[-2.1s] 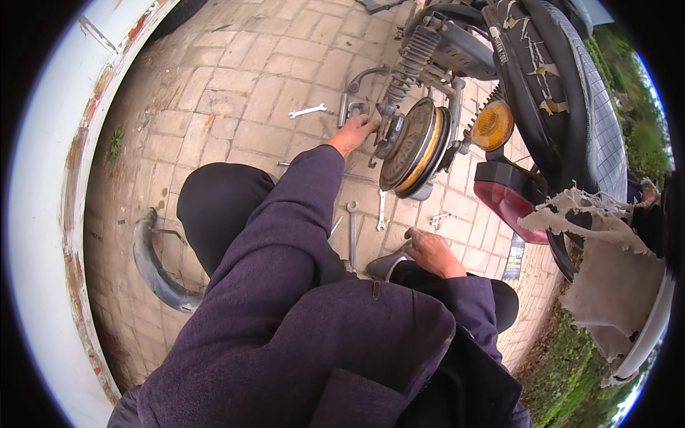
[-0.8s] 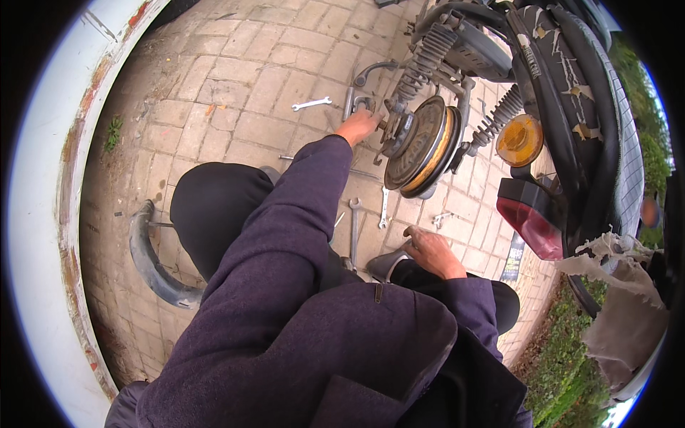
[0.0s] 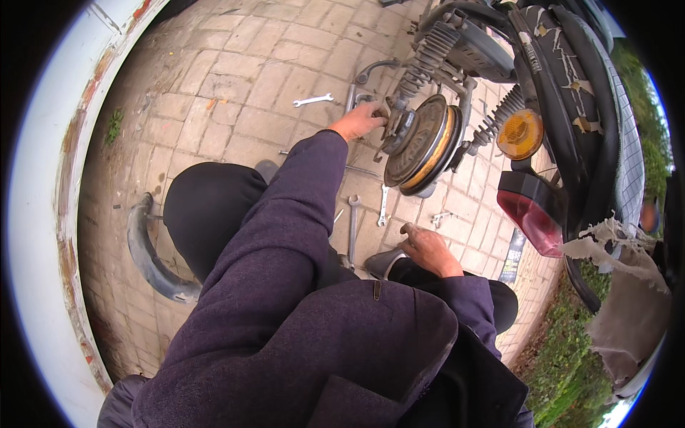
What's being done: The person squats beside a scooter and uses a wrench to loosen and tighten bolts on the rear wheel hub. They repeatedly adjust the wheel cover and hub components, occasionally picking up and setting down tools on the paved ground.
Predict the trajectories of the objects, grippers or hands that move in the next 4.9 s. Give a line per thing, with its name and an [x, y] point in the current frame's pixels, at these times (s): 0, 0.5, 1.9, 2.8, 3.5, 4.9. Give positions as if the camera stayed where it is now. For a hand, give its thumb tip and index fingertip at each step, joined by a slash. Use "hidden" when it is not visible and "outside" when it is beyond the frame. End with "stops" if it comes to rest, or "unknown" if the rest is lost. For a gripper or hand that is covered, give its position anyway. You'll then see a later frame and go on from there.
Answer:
large steel combination wrench: [353, 231] [353, 231] [353, 231] [353, 231] [349, 225] [370, 168]
left hand: [390, 119]/[388, 120] [384, 110]/[380, 121] [391, 112]/[378, 119] [387, 114]/[385, 117] [330, 143]/[329, 146] [364, 122]/[370, 121]
right hand: [403, 244]/[406, 233] [399, 248]/[404, 237] [372, 251]/[375, 245] [357, 235]/[363, 235] [346, 232]/[353, 235] [359, 174]/[356, 182]

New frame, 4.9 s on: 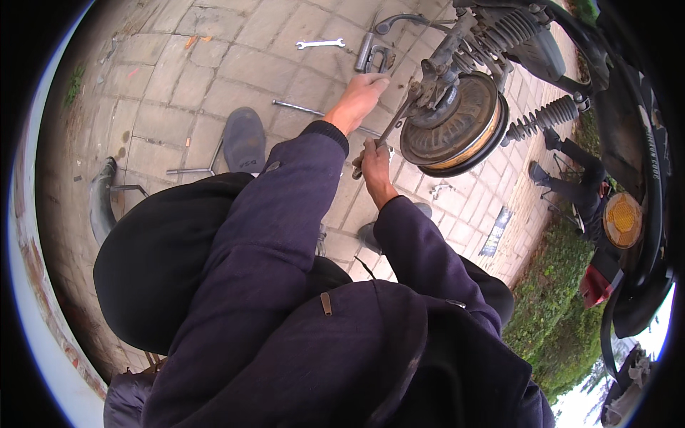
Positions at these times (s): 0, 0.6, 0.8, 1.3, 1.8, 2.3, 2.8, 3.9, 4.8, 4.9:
large steel combination wrench: [384, 134] [370, 161] [404, 156] [415, 141] [387, 127] [361, 157] [408, 136] [381, 126] [416, 131] [416, 129]
left hand: [388, 81]/[391, 80] [390, 85]/[392, 83] [394, 73]/[394, 71] [406, 85]/[409, 84] [409, 84]/[401, 74] [480, 157]/[493, 130] [480, 157]/[494, 132] [476, 153]/[493, 132] stops
right hand: [367, 137]/[361, 145] [363, 175]/[363, 196] [401, 163]/[396, 191] [415, 138]/[403, 157] [361, 133]/[359, 138] [353, 176]/[360, 189] [416, 155]/[400, 154] [359, 131]/[354, 145] [419, 158]/[402, 148] [417, 149]/[401, 145]

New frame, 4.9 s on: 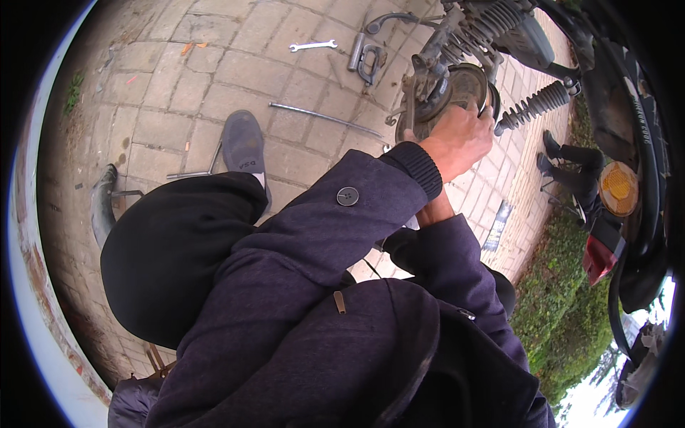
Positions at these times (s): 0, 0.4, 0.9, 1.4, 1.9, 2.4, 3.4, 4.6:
large steel combination wrench: [410, 122] [376, 124] [381, 139] [411, 121] [377, 125] [372, 136] [389, 126] [413, 118]
right hand: [413, 142]/[397, 139] [354, 128]/[351, 143] [364, 173]/[359, 191] [430, 134]/[404, 151] [357, 126]/[354, 147] [367, 175]/[362, 188] [374, 131]/[362, 145] [421, 135]/[403, 134]

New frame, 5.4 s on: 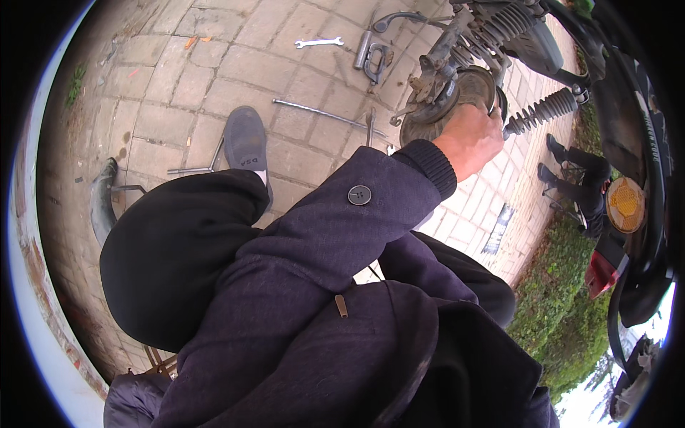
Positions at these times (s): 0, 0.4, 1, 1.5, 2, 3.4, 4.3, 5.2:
large steel combination wrench: [370, 135] [414, 123] [388, 128] [372, 133] [416, 121] [414, 118] [385, 125] [421, 118]
right hand: [360, 172]/[363, 185] [405, 156]/[387, 169] [366, 130]/[364, 143] [360, 165]/[365, 170] [416, 148]/[396, 148] [401, 164]/[394, 152] [363, 127]/[369, 135] [422, 141]/[405, 135]

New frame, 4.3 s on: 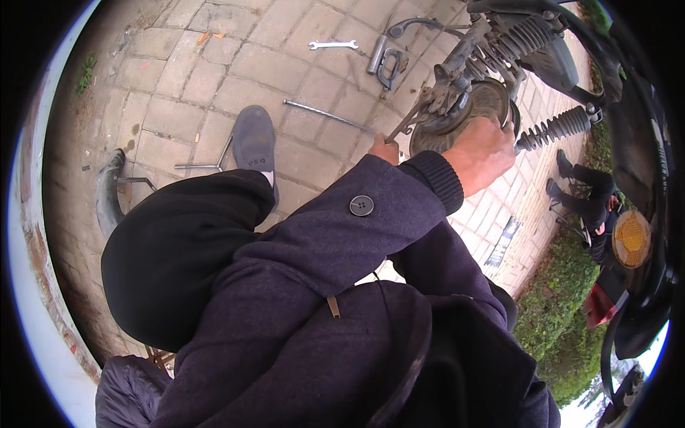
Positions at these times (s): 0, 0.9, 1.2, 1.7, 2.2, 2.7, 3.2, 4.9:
large steel combination wrench: [396, 132] [432, 129] [418, 131] [394, 134] [428, 126] [433, 129] [406, 133] [431, 130]
right hand: [373, 133]/[379, 141] [431, 153]/[415, 145] [407, 137]/[397, 139] [374, 146]/[384, 155] [408, 166]/[405, 155] [441, 143]/[427, 139] [383, 134]/[382, 145] [445, 151]/[429, 144]

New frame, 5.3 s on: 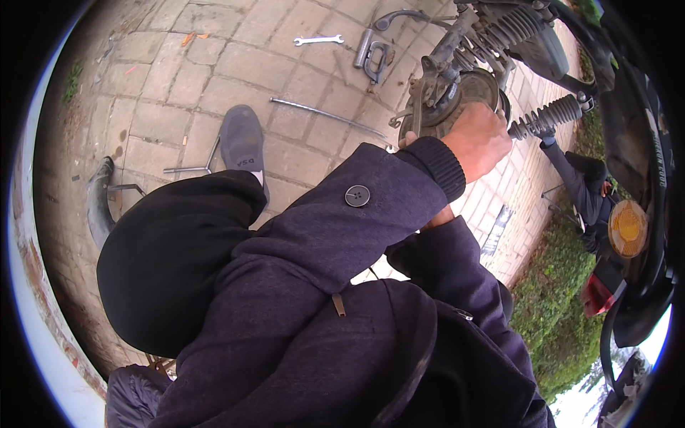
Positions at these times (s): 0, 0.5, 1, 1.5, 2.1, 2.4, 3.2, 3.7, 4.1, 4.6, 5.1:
large steel combination wrench: [416, 125] [385, 121] [391, 125] [412, 121] [388, 121] [377, 120] [408, 121] [387, 122] [381, 194] [440, 189] [422, 165]
left hand: [492, 145]/[486, 143] [482, 146]/[484, 135] [492, 140]/[488, 136] [490, 140]/[485, 136] [489, 139]/[488, 131] [493, 138]/[488, 136] [493, 140]/[487, 138] [492, 140]/[486, 136] [474, 136]/[494, 113] [488, 131]/[484, 100] [479, 122]/[468, 80]
right hand: [419, 143]/[402, 142] [361, 122]/[360, 134] [365, 176]/[371, 179] [411, 139]/[390, 144] [363, 129]/[370, 137] [371, 170]/[379, 166] [387, 146]/[379, 141] [366, 142]/[368, 140] [363, 208]/[360, 199] [432, 193]/[418, 201] [417, 172]/[412, 177]

